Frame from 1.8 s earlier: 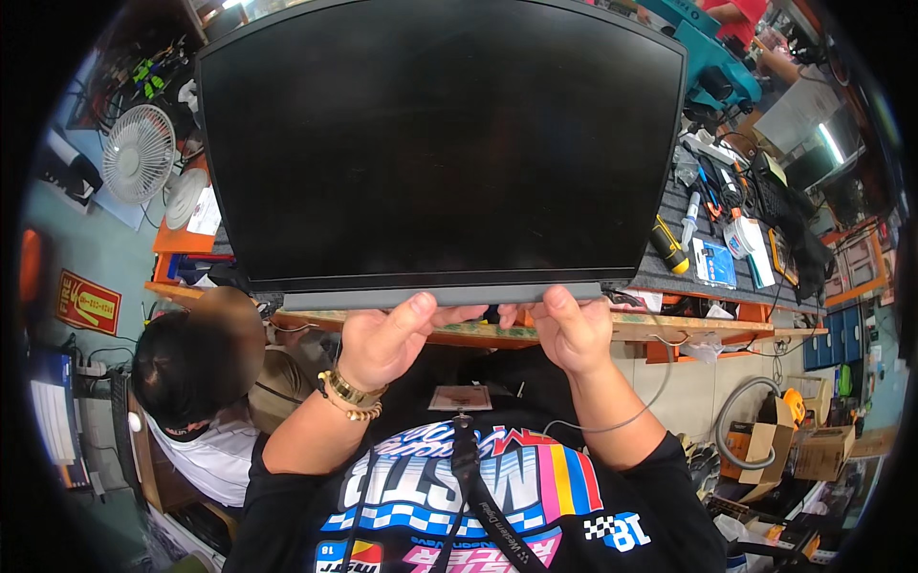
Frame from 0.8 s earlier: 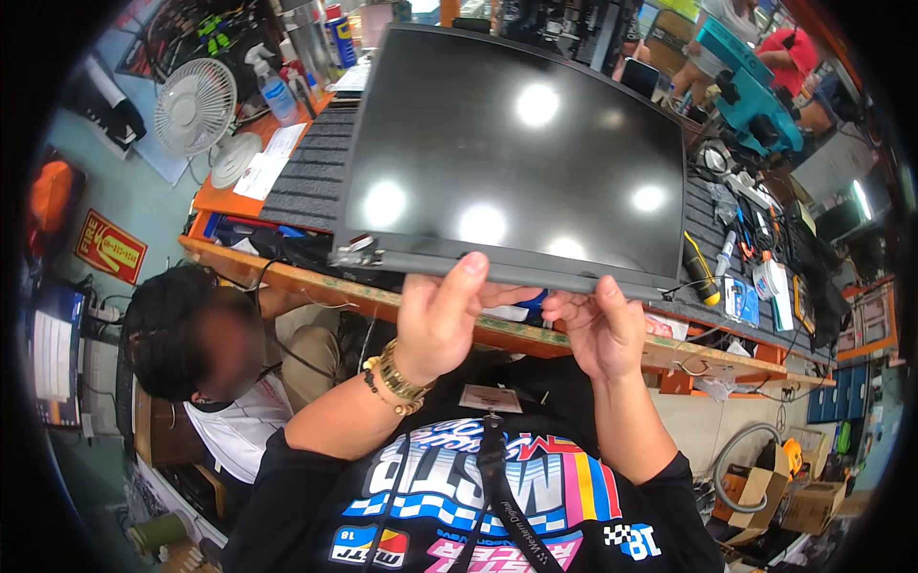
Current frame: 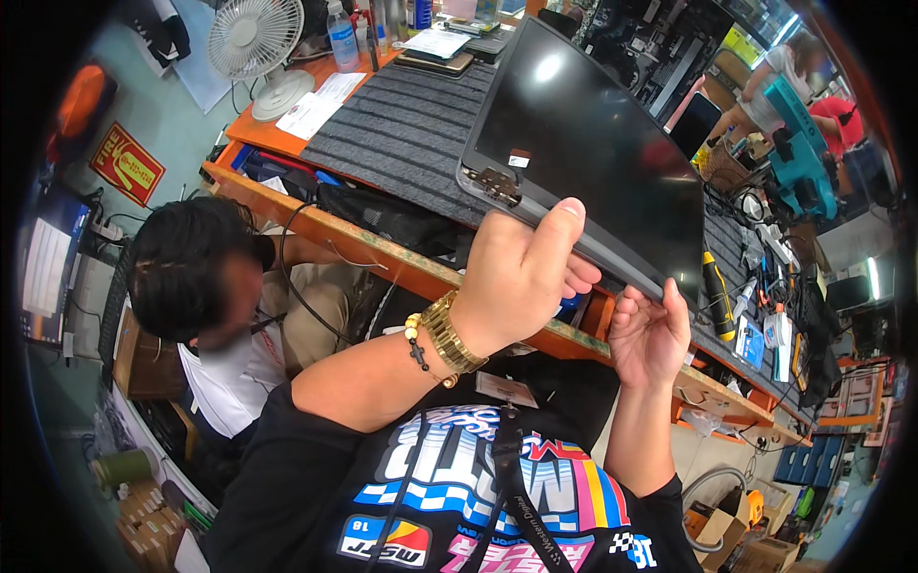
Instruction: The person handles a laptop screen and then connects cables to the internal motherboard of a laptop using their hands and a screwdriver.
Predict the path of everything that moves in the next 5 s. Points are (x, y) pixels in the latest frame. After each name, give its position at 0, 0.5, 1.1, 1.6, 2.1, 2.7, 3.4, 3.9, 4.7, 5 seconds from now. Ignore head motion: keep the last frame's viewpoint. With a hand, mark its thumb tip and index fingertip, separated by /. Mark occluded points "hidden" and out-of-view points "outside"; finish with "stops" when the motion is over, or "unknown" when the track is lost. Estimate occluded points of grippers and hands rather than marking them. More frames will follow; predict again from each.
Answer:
black laptop screen assembly with grey hinge cover: (602, 165) (615, 150) (615, 143) (595, 143) (579, 138) (610, 136) (647, 146) (656, 146) (608, 183) (571, 178)
left hand: (570, 198)/(584, 244) (606, 217)/(591, 265) (604, 213)/(586, 265) (635, 231)/(610, 257) (653, 240)/(615, 251) (628, 238)/(601, 264) (585, 268)/(611, 248) (566, 288)/(572, 270) (606, 252)/(593, 240) (476, 207)/(481, 162)
right hand: (676, 281)/(645, 276) (685, 283)/(657, 276) (687, 282)/(660, 273) (678, 277)/(649, 270) (670, 271)/(641, 266) (667, 272)/(640, 264) (698, 292)/(679, 265) (709, 305)/(681, 272) (687, 294)/(657, 278) (662, 269)/(619, 269)

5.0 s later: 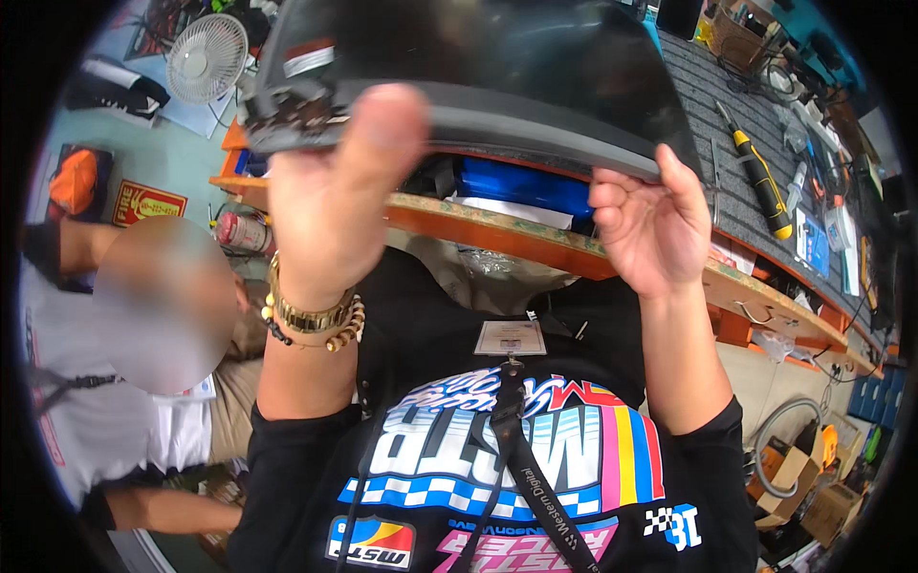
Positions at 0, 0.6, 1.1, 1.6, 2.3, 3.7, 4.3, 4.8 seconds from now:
black laptop screen assembly with grey hinge cover: (488, 50) (398, 2) outside outside outside outside outside outside
left hand: (341, 110)/(381, 71) (231, 149)/outside unknown
right hand: (676, 147)/(612, 150) (534, 101)/(478, 104) (562, 74)/(536, 162) outside outside outside outside (559, 68)/(572, 45)

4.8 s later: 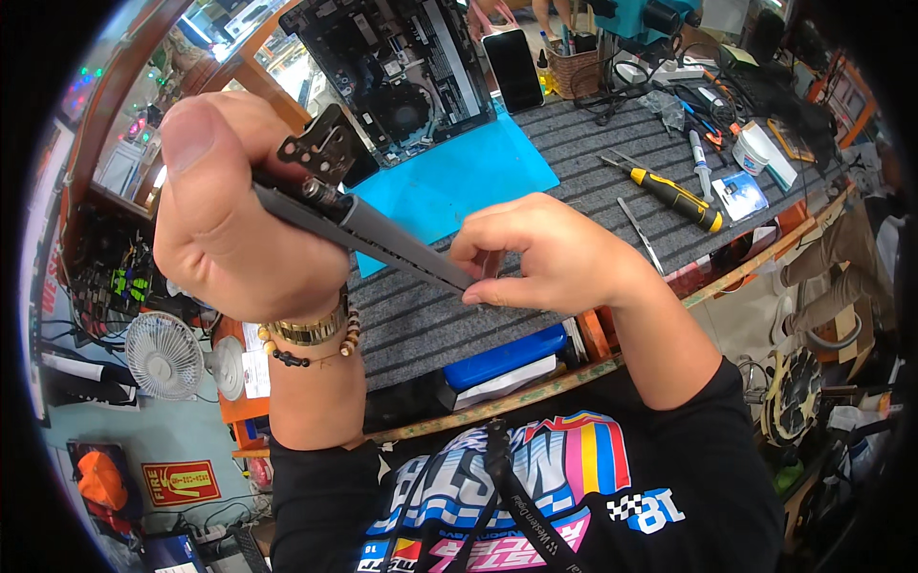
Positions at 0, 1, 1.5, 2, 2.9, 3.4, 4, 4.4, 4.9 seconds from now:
black laptop screen assembly with grey hinge cover: (380, 236) (372, 238) (371, 234) (368, 234) (361, 228) (361, 232) (354, 241) (347, 237) (332, 216)
left hand: (174, 128)/(290, 142) (169, 160)/(276, 170) (169, 177)/(279, 165) (182, 146)/(276, 172) (187, 138)/(287, 166) (183, 155)/(287, 153) (181, 153)/(280, 169) (181, 183)/(280, 182) (179, 202)/(274, 193)
right hand: (472, 299)/(468, 269) (471, 291)/(462, 267) (471, 285)/(462, 265) (428, 257)/(422, 236) (436, 252)/(424, 224) (437, 258)/(422, 227) (433, 259)/(417, 231) (434, 267)/(419, 241) (424, 282)/(416, 255)

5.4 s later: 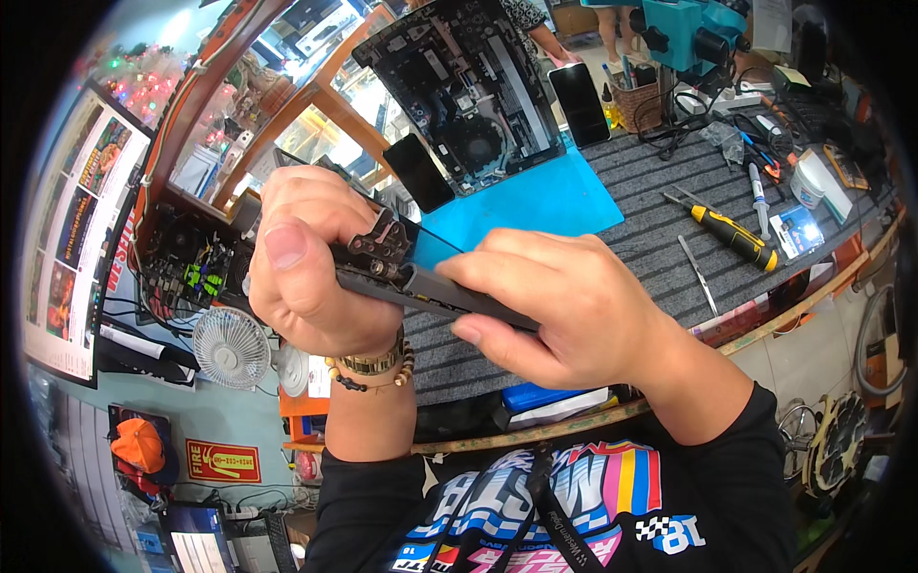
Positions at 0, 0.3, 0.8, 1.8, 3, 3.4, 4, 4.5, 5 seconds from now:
black laptop screen assembly with grey hinge cover: (409, 255) (402, 249) (395, 241) (413, 261) hidden hidden (501, 313) (490, 305) (442, 276)
left hand: (285, 236)/(362, 230) (277, 245)/(357, 239) (284, 240)/(358, 237) (290, 219)/(362, 239) (525, 308)/(419, 270) (516, 282)/(418, 261) (522, 265)/(419, 252) (503, 252)/(407, 250) (429, 214)/(360, 233)
right hand: (471, 318)/(467, 289) (441, 309)/(445, 284) (431, 315)/(459, 295) (463, 320)/(490, 310) (469, 326)/(501, 319) (491, 329)/(524, 322) (503, 328)/(530, 323) (507, 330)/(533, 324) (517, 325)/(537, 318)

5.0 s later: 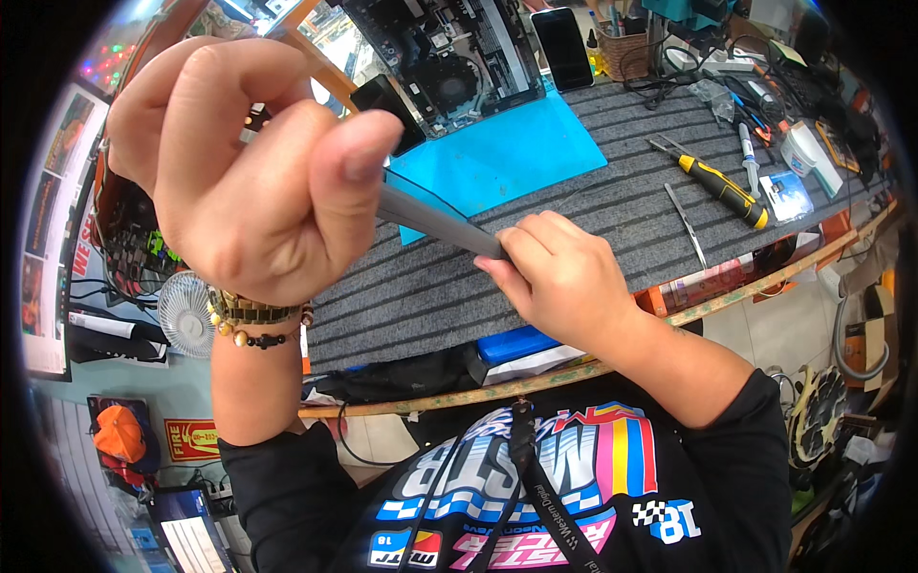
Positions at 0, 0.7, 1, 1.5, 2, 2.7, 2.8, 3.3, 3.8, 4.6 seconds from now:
black laptop screen assembly with grey hinge cover: (409, 205) (391, 198) (381, 199) (368, 278) (363, 310) (391, 330) (395, 336) (442, 245) (434, 215) (425, 211)
left hand: (392, 99)/(311, 148) (244, 85)/(244, 142) (186, 140)/(221, 152) (311, 412)/(252, 322) (347, 368)/(285, 355) (390, 407)/(349, 415) (402, 423)/(377, 436) (389, 481)/(320, 408) (414, 378)/(449, 369) (425, 370)/(438, 358)
right hand: (493, 267)/(516, 259) (502, 263)/(528, 257) (508, 253)/(523, 239) (579, 295)/(571, 265) (576, 290)/(549, 263) (498, 336)/(463, 356) (500, 332)/(467, 360) (547, 335)/(501, 318) (521, 367)/(491, 331) (504, 350)/(502, 330)

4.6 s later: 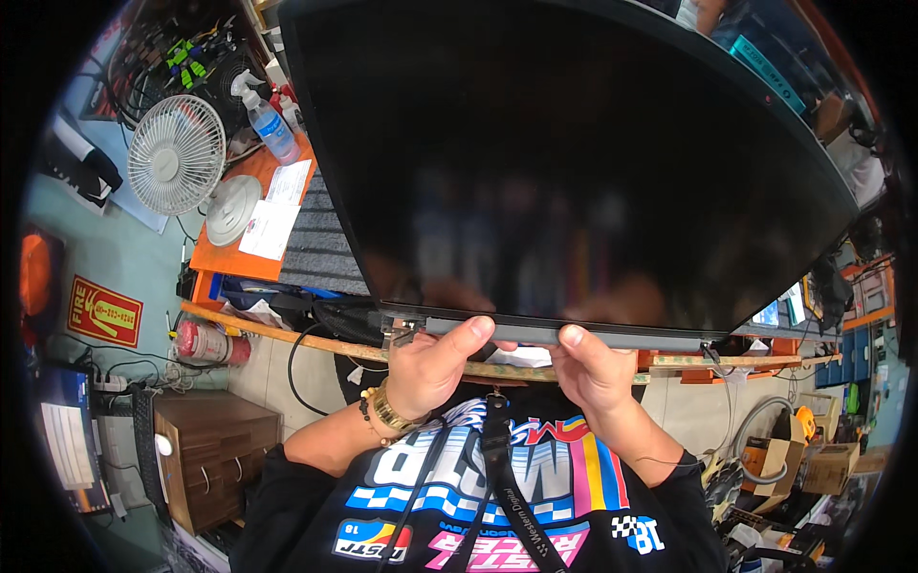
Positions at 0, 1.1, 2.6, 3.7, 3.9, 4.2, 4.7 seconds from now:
black laptop screen assembly with grey hinge cover: (559, 172) (577, 163) (551, 226) (562, 223) (567, 222) (564, 223) (555, 219)
left hand: (477, 322)/(498, 314) (475, 307)/(509, 310) (410, 249)/(469, 240) (386, 237)/(443, 223) (380, 234)/(437, 225) (376, 233)/(439, 225) (425, 239)/(473, 267)
right hand: (562, 330)/(570, 310) (586, 318)/(567, 289) (616, 261)/(569, 271) (692, 251)/(633, 275) (688, 254)/(641, 278) (681, 257)/(640, 283) (662, 258)/(618, 287)

